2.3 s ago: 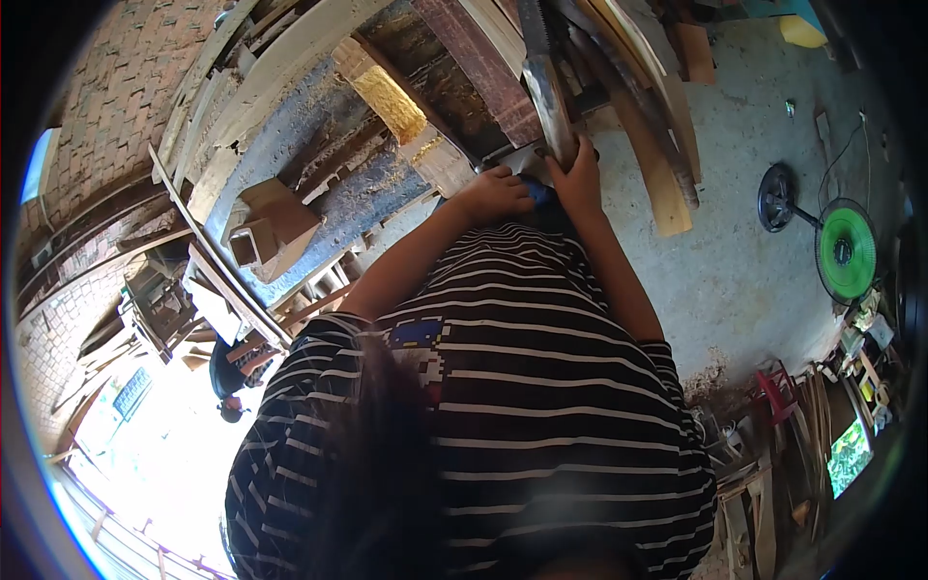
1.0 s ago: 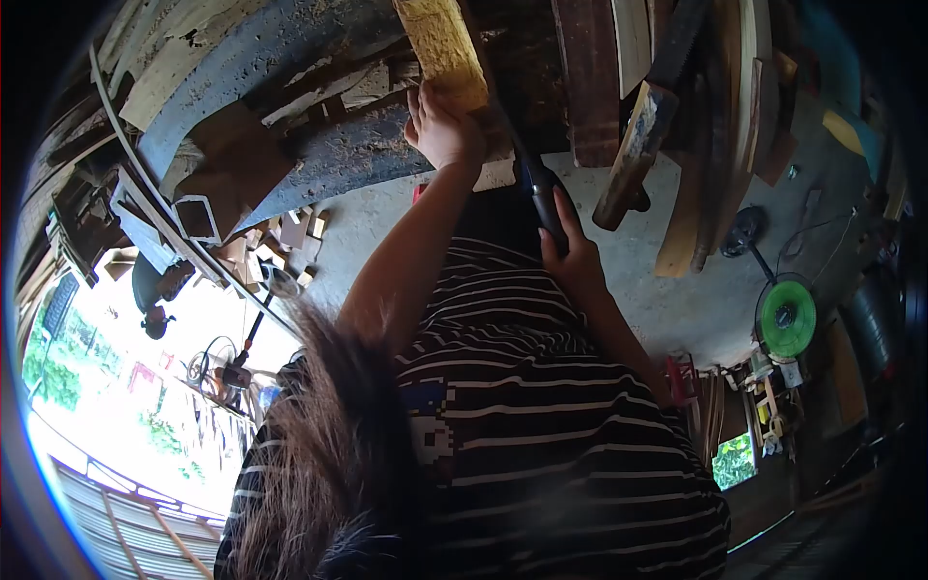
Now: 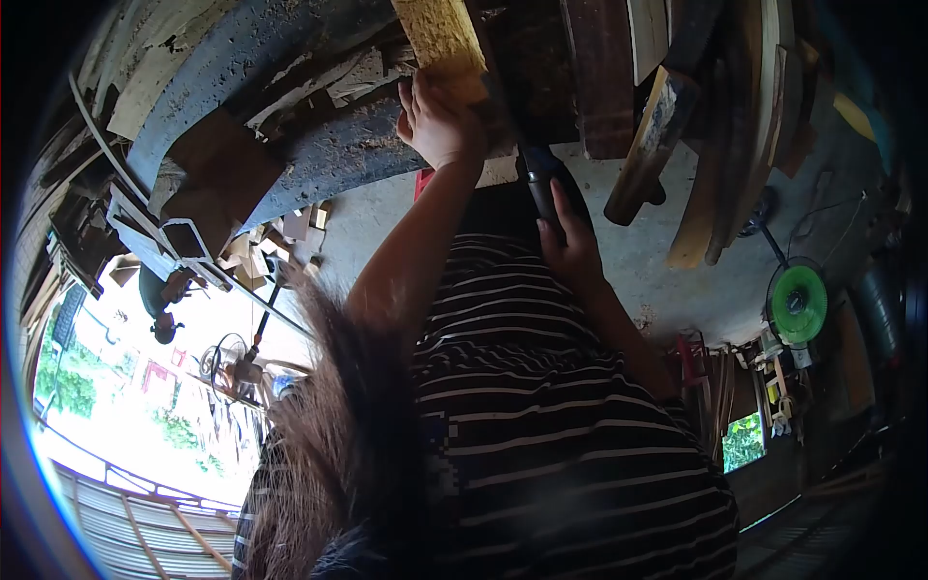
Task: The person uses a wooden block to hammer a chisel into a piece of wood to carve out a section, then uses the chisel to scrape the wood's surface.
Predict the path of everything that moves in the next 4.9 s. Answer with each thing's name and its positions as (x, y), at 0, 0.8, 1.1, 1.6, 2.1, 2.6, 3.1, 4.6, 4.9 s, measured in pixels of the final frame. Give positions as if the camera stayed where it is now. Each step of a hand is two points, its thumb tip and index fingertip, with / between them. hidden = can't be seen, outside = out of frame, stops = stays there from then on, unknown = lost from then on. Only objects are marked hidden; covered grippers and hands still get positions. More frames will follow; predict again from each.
black-handled chisel: (532, 168) (525, 152) (521, 142) (529, 155) (526, 151) (488, 78) (525, 113) (548, 120) (588, 184)
right hand: (543, 224)/(555, 181) (532, 215)/(547, 175) (528, 195)/(543, 154) (546, 222)/(557, 178) (536, 208)/(552, 164) (504, 139)/(518, 88) (536, 176)/(551, 127) (562, 183)/(577, 135) (596, 228)/(611, 180)

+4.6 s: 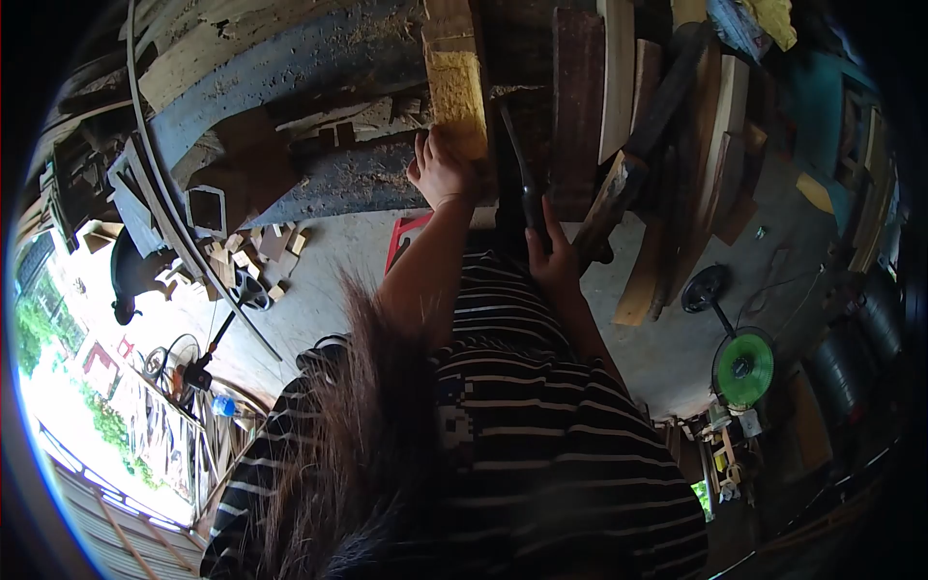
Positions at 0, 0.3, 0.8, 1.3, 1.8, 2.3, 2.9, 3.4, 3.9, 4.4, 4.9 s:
black-handled chisel: (528, 183) (550, 234) (560, 265) (537, 253) (546, 246) (551, 245) (553, 241) (555, 245) stops
left hand: (448, 143)/(432, 126) (451, 143)/(435, 126) (456, 130)/(427, 114) (495, 76)/(469, 62) (469, 66)/(473, 65) (477, 64)/(470, 59) (479, 68)/(467, 60) (457, 56)/(454, 63) (472, 62)/(470, 62) (471, 59)/(463, 59) (478, 153)/(471, 135)
right hand: (531, 231)/(547, 196) (552, 268)/(568, 233) (564, 289)/(571, 252) (536, 287)/(558, 241) (548, 282)/(569, 241) (554, 277)/(571, 238) (560, 274)/(574, 239) (557, 279)/(574, 240) (553, 284)/(574, 248) (562, 283)/(577, 249) (564, 280)/(578, 247)

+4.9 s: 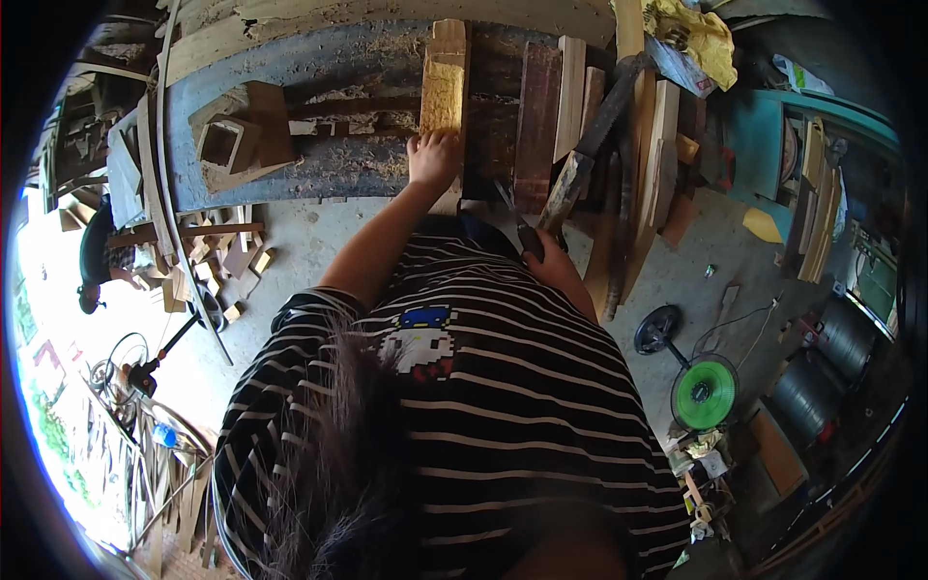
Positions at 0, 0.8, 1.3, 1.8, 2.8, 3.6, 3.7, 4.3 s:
black-handled chisel: (522, 225) (476, 194) (470, 203) (465, 200) (475, 190) (471, 191) (465, 191) (473, 186)
left hand: (457, 144)/(453, 131) (439, 141)/(426, 126) (440, 139)/(430, 118) stops
right hand: (526, 252)/(537, 228) (480, 231)/(487, 201) (474, 239)/(480, 210) (467, 236)/(478, 205) (479, 223)/(487, 205) (472, 216)/(482, 202) (464, 216)/(472, 204) (468, 211)/(481, 194)

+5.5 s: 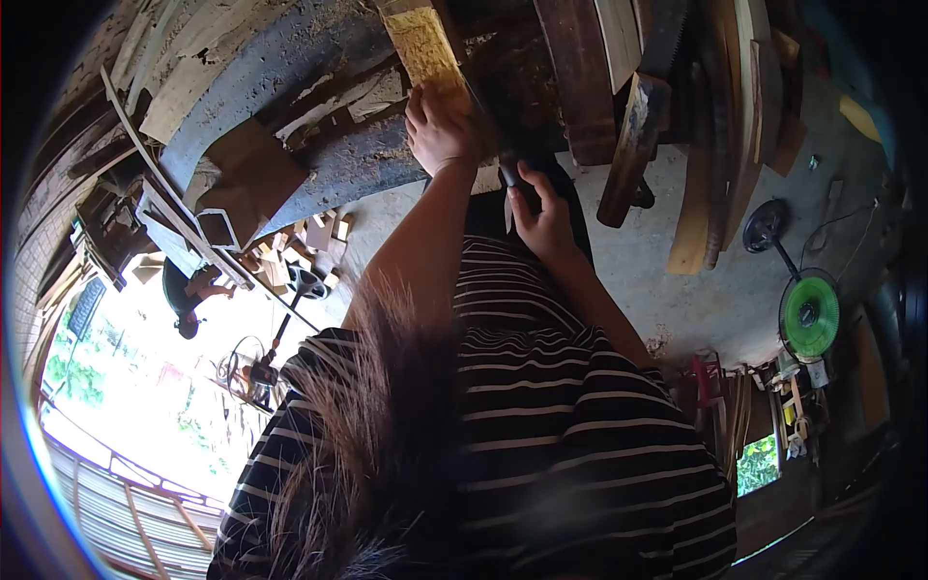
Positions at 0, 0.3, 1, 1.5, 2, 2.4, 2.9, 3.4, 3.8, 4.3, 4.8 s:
black-handled chisel: (505, 159) (503, 161) (496, 161) (507, 157) (486, 159) (500, 143) (496, 137) (490, 119) (507, 150) (499, 141) (502, 136)
right hand: (512, 189)/(520, 169) (510, 192)/(519, 171) (505, 193)/(511, 166) (513, 189)/(522, 163) (482, 197)/(490, 180) (503, 174)/(514, 152) (496, 171)/(509, 151) (499, 148)/(506, 128) (511, 187)/(517, 165) (503, 170)/(512, 150) (508, 164)/(517, 147)

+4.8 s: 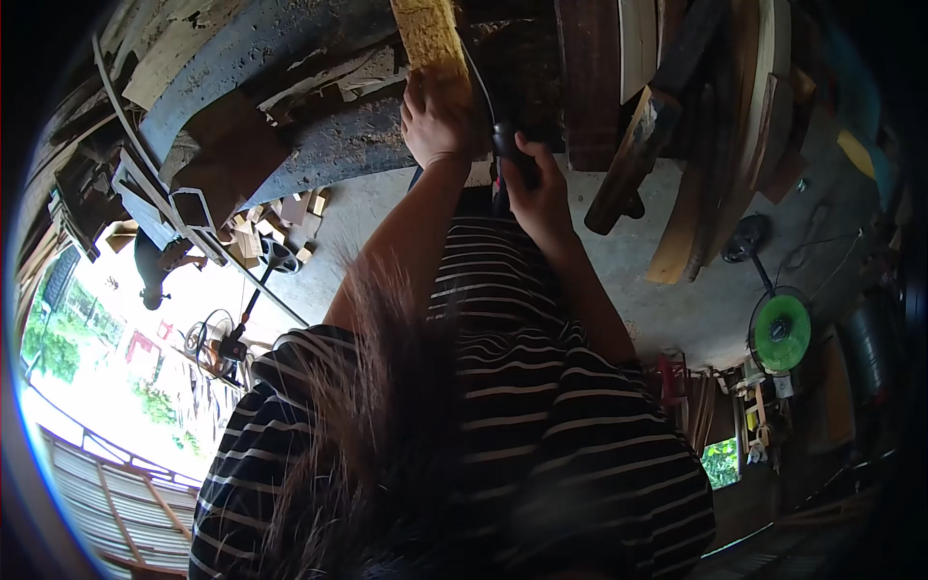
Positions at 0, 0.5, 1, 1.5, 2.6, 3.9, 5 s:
black-handled chisel: (502, 133) (488, 131) (484, 115) (479, 100) hidden hidden hidden
right hand: (504, 163)/(516, 147) (486, 172)/(497, 158) (488, 147)/(495, 128) (470, 134)/(502, 104) (452, 3)/(463, 8) (460, 7)/(475, 9) (461, 2)/(466, 13)

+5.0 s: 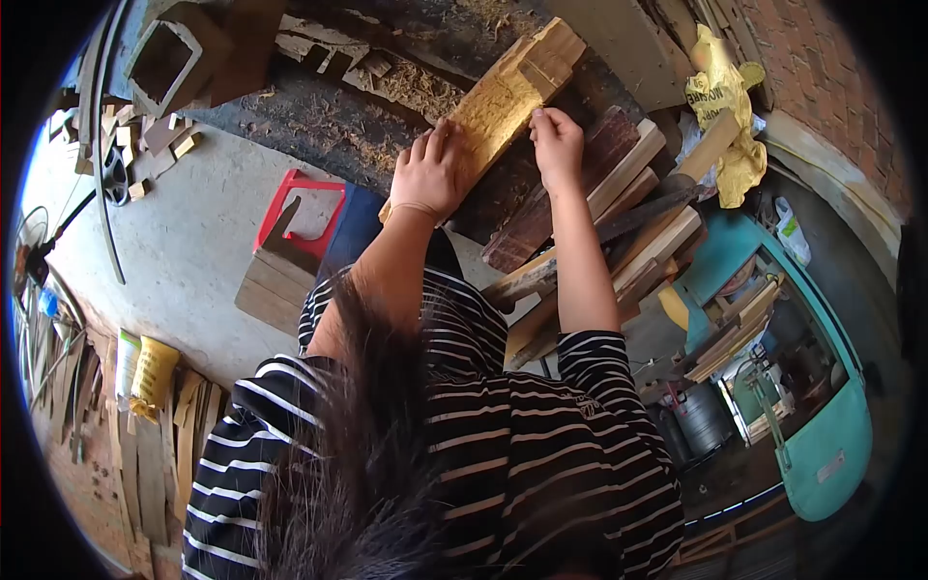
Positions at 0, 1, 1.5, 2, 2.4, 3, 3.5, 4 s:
right hand: (535, 111)/(528, 119) (534, 108)/(532, 122) (534, 119)/(541, 127) (531, 125)/(536, 126) (558, 123)/(563, 128) (528, 128)/(531, 128) (661, 118)/(663, 124) (480, 184)/(504, 182)

